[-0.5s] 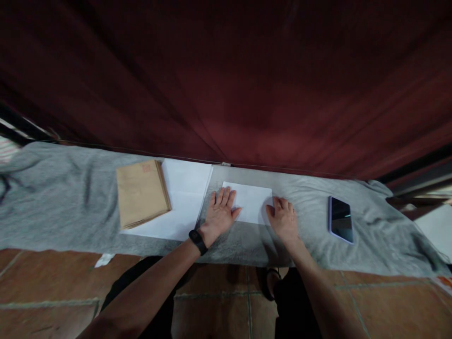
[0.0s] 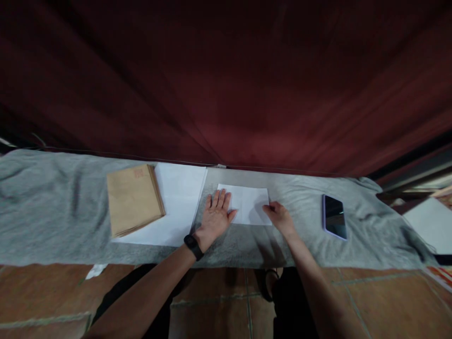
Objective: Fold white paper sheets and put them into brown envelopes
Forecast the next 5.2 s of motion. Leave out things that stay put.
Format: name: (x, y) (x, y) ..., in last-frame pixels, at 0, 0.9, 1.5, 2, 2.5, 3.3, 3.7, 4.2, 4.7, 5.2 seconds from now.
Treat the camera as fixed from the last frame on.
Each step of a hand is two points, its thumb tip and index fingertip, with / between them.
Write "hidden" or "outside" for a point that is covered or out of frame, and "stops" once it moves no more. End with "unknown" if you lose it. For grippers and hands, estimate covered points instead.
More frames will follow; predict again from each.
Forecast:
left hand: (235, 210)/(230, 195) (246, 211)/(243, 197) (247, 213)/(245, 198) (248, 211)/(246, 197) (250, 212)/(246, 195) (245, 210)/(246, 196) (243, 211)/(243, 197) (241, 210)/(240, 196) (237, 210)/(237, 196) (236, 208)/(236, 195)
right hand: (266, 207)/(266, 211) (266, 209)/(264, 214) (268, 212)/(267, 217) (267, 212)/(265, 216) (269, 210)/(268, 211) (248, 210)/(248, 198) (254, 209)/(256, 197) (266, 208)/(270, 197) (248, 212)/(250, 199) (248, 206)/(248, 194)

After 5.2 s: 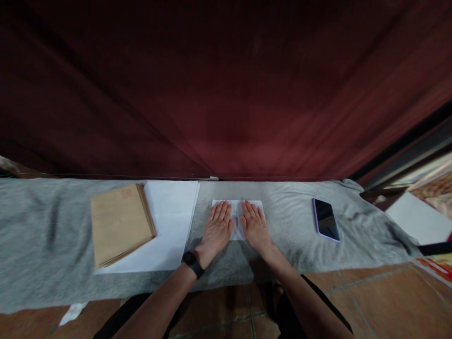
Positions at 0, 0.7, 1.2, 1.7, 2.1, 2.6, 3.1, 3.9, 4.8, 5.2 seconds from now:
left hand: (231, 220)/(230, 207) (228, 221)/(227, 207) (225, 221)/(222, 207) (229, 221)/(226, 207) (247, 223)/(243, 208) (246, 216)/(242, 202) (248, 228)/(245, 212) (259, 271)/(250, 240) (259, 270)/(247, 239) (255, 257)/(246, 235)
right hand: (243, 217)/(242, 205) (247, 218)/(249, 205) (265, 215)/(264, 211) (264, 219)/(263, 222) (264, 220)/(263, 222) (263, 221)/(264, 223) (263, 221)/(264, 223) (264, 218)/(264, 222) (239, 219)/(233, 209) (240, 221)/(233, 210)

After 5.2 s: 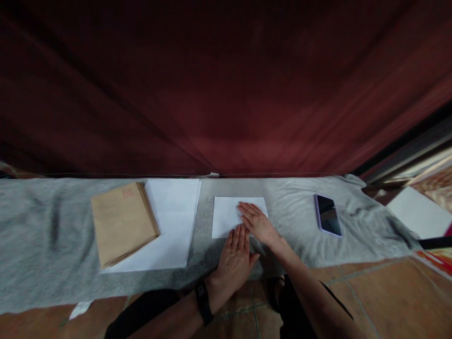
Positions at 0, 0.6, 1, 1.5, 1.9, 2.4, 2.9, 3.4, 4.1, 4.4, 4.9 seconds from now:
left hand: (258, 254)/(249, 233) (241, 228)/(240, 212) (241, 219)/(241, 205) (239, 219)/(235, 204) (235, 217)/(230, 203) (242, 221)/(241, 207) (243, 223)/(241, 208) (244, 224)/(242, 209) (243, 222)/(242, 208) (244, 220)/(240, 206) (239, 213)/(234, 201)
right hand: (242, 218)/(236, 208) (245, 221)/(241, 209) (247, 218)/(244, 206) (255, 215)/(258, 202) (256, 214)/(258, 201) (249, 220)/(249, 206) (259, 215)/(262, 203) (268, 214)/(268, 212) (266, 216)/(266, 218) stops

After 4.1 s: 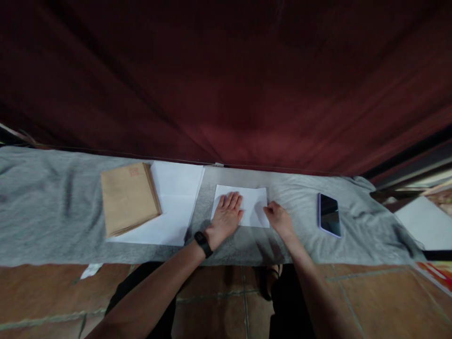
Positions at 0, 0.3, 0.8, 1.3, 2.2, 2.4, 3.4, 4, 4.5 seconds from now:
left hand: (242, 211)/(242, 198) (243, 209)/(241, 196) (239, 203)/(235, 190) (246, 209)/(244, 194) (233, 203)/(233, 191) (231, 203)/(230, 190) (232, 204)/(232, 192) stops
right hand: (266, 209)/(266, 211) (266, 208)/(266, 210) (267, 208)/(266, 212) (268, 202)/(268, 201) (243, 205)/(243, 193) (244, 205)/(245, 193) (250, 206)/(255, 194) (244, 209)/(246, 196) (246, 209)/(250, 195)

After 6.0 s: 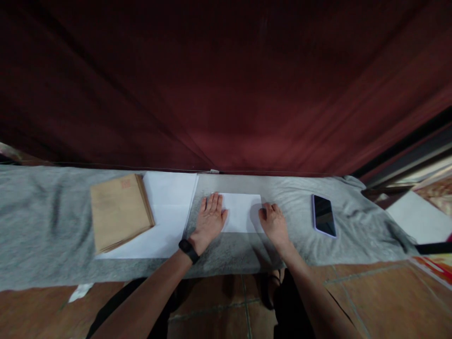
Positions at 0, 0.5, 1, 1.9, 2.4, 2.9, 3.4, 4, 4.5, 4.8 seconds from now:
folded white paper sheet: (237, 212) (239, 209) (270, 185) (235, 217) (236, 221) stops
left hand: (225, 211)/(222, 197) (227, 210)/(222, 196) (231, 212)/(230, 197) (222, 209)/(225, 200) (238, 219)/(240, 205) (237, 219)/(232, 203) (237, 226)/(237, 212) (242, 242)/(245, 231) (244, 266)/(248, 239) (241, 262)/(247, 242)
right hand: (263, 211)/(263, 207) (262, 205)/(264, 211) (267, 206)/(264, 203) (234, 250)/(232, 250) (240, 219)/(238, 206) (247, 216)/(250, 202) (249, 215)/(252, 201) (242, 216)/(239, 205) stops

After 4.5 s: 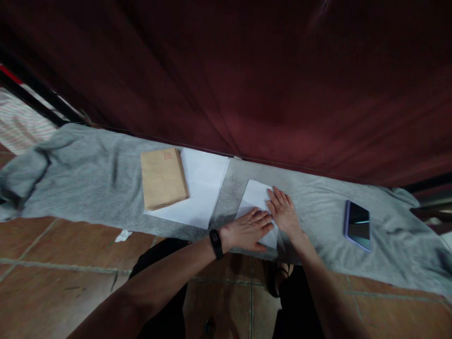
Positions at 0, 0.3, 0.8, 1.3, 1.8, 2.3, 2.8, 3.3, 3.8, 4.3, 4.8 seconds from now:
folded white paper sheet: (261, 211) (261, 211) (261, 211) (263, 210) (263, 211) (263, 210) (262, 207) (264, 203) stops
left hand: (267, 251)/(273, 228) (264, 247)/(272, 230) (265, 235)/(272, 230) (270, 235)/(274, 229) (269, 239)/(276, 231) (265, 242)/(273, 228) (246, 228)/(259, 222) (250, 209)/(252, 209) (251, 206)/(249, 208) (252, 204)/(246, 209) (250, 200)/(246, 206)
right hand: (269, 204)/(268, 192) (268, 204)/(268, 192) (269, 203)/(269, 191) (263, 207)/(256, 198) (269, 204)/(267, 191) (275, 206)/(274, 193) (280, 209)/(275, 199) (285, 226)/(277, 220) (284, 216)/(279, 222) (284, 216)/(279, 221) (283, 209)/(285, 221)

